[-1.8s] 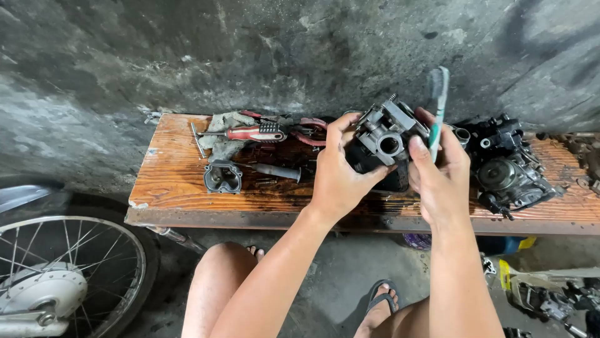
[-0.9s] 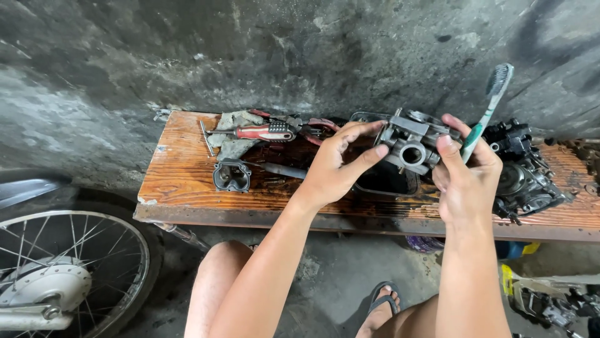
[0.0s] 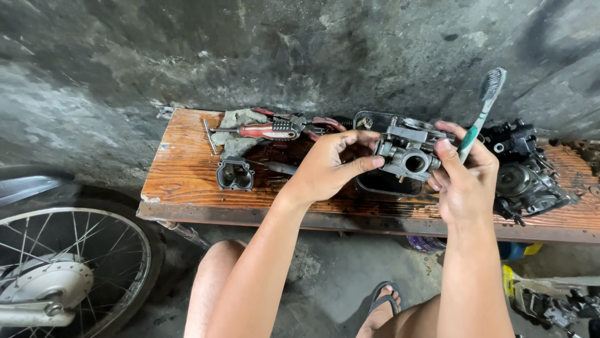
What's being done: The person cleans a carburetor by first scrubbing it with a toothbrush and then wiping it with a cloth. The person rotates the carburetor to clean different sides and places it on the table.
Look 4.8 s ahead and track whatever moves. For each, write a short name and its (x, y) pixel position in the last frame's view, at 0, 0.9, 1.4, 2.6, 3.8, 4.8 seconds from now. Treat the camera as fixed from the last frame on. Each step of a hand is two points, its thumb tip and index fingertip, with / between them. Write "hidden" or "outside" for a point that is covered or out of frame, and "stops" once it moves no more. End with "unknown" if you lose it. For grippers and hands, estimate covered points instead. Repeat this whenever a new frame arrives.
gray metal carburetor body: (410, 149) (404, 152) (410, 147) (406, 141) (407, 139) (370, 106)
green and white toothbrush: (481, 116) (473, 125) (485, 113) (492, 114) (486, 110) (445, 159)
left hand: (380, 159)/(380, 141) (382, 148)/(383, 150) (391, 162)/(372, 113) (380, 150)/(374, 128) (384, 155)/(377, 124) (366, 135)/(345, 103)
right hand: (440, 139)/(437, 127) (432, 147)/(432, 131) (439, 140)/(439, 123) (435, 131)/(432, 119) (442, 133)/(433, 111) (451, 166)/(455, 156)

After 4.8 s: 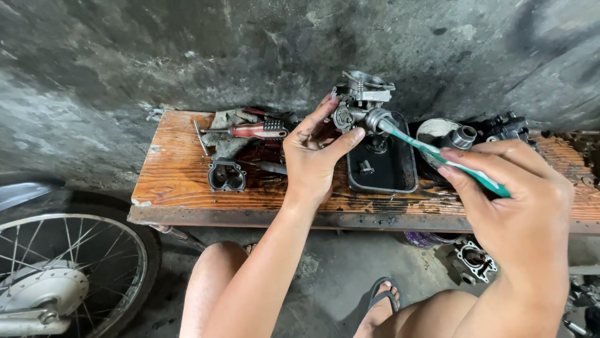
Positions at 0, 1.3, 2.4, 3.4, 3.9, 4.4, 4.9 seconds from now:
gray metal carburetor body: (362, 104) (371, 135) (359, 128) (350, 119) (364, 118) (368, 115) (355, 109)
green and white toothbrush: (438, 157) (420, 152) (408, 161) (421, 146) (430, 153) (424, 153) (434, 139)
left hand: (359, 134)/(337, 101) (366, 131)/(361, 117) (361, 124)/(349, 109) (355, 118)/(344, 104) (378, 142)/(365, 119) (374, 139)/(361, 114) (359, 134)/(354, 114)
right hand: (444, 164)/(448, 153) (425, 161)/(426, 152) (412, 168)/(412, 163) (437, 157)/(441, 152) (435, 163)/(438, 153) (423, 163)/(428, 153) (458, 161)/(461, 151)

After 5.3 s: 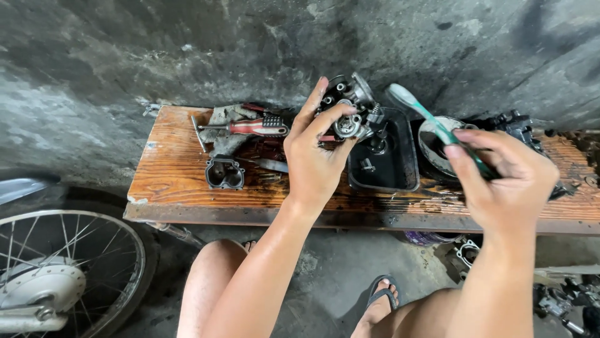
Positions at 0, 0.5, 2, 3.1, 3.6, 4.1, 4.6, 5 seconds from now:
gray metal carburetor body: (351, 108) (352, 109) (364, 142) (248, 130) (144, 126) (176, 139) (124, 159) (124, 159)
green and white toothbrush: (434, 122) (438, 111) hidden (348, 193) stops
left hand: (357, 131)/(352, 110) (357, 129)/(357, 115) (350, 180)/(336, 97) (268, 146)/(230, 92) (178, 141)/(137, 93) (181, 151)/(180, 109) (193, 141)/(201, 147) (262, 171)/(239, 139)
right hand: (451, 143)/(458, 136) (455, 134)/(461, 127) (383, 161)/(393, 116) (294, 137)/(298, 99) (247, 126)/(247, 106) (254, 135)/(251, 119) (275, 138)/(278, 144) (288, 175)/(295, 144)

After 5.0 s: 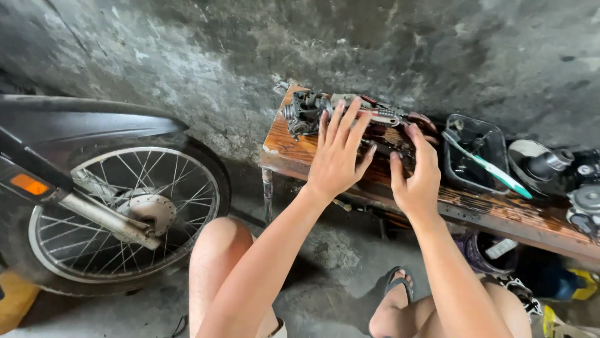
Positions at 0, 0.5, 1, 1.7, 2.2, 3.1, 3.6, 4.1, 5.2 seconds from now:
gray cloth rag: (341, 101) (341, 101) (341, 101) (341, 101) (341, 101) (341, 101) (334, 96) (351, 62) (412, 206)
left hand: (376, 143)/(372, 111) (378, 148)/(376, 123) (378, 150)/(372, 126) (375, 148)/(369, 130) (365, 179)/(363, 159) (353, 155)/(349, 134) (361, 147)/(359, 133) (361, 145)/(359, 133) (452, 152)/(442, 148)
right hand: (396, 151)/(411, 126) (391, 148)/(412, 123) (389, 148)/(410, 126) (393, 146)/(406, 128) (379, 183)/(393, 163) (378, 111)/(386, 97) (339, 94)/(339, 93) (377, 40)/(375, 40) (447, 171)/(437, 129)

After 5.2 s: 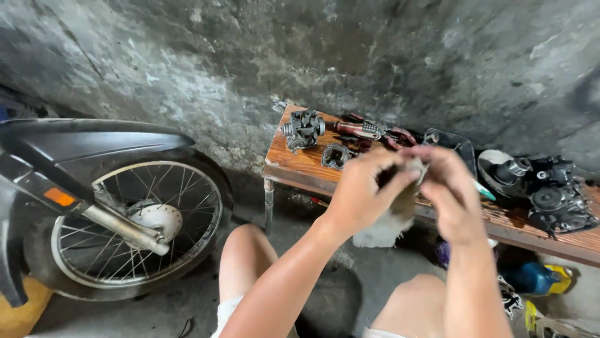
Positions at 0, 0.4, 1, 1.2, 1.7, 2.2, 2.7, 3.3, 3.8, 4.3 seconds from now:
gray metal carburetor body: (303, 130) (303, 130) (305, 129) (313, 141) (356, 165) (352, 168) stops
gray cloth rag: (391, 211) (366, 245) (384, 213) (384, 201) (382, 210) (382, 213) (375, 215) (375, 226) (369, 218) (366, 215)
left hand: (419, 171)/(414, 167) (373, 172)/(353, 179) (322, 142)/(298, 114) (333, 151)/(309, 117) (369, 183)/(349, 142) (362, 189)/(349, 144) (359, 184)/(347, 146) stops
right hand: (420, 183)/(412, 150) (375, 203)/(375, 198) (395, 172)/(392, 170) (402, 169)/(393, 168) (399, 170)/(392, 168) (388, 171)/(390, 161) (371, 154)/(369, 150) (372, 166)/(372, 165) (371, 170)/(369, 165) (368, 158)/(365, 152)

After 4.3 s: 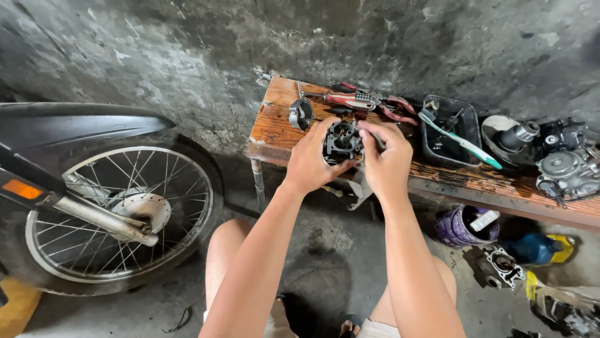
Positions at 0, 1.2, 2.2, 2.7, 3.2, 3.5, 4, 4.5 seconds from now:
gray cloth rag: (360, 189) (353, 179) (335, 200) (335, 193) (352, 217) (342, 192) (346, 188) (376, 174)
right hand: (363, 130)/(359, 123) (370, 142)/(367, 132) (330, 135)/(327, 135) (331, 131)/(331, 129) (337, 143)/(336, 145) (341, 151)/(341, 148) (344, 155)/(341, 149) (384, 140)/(377, 140)

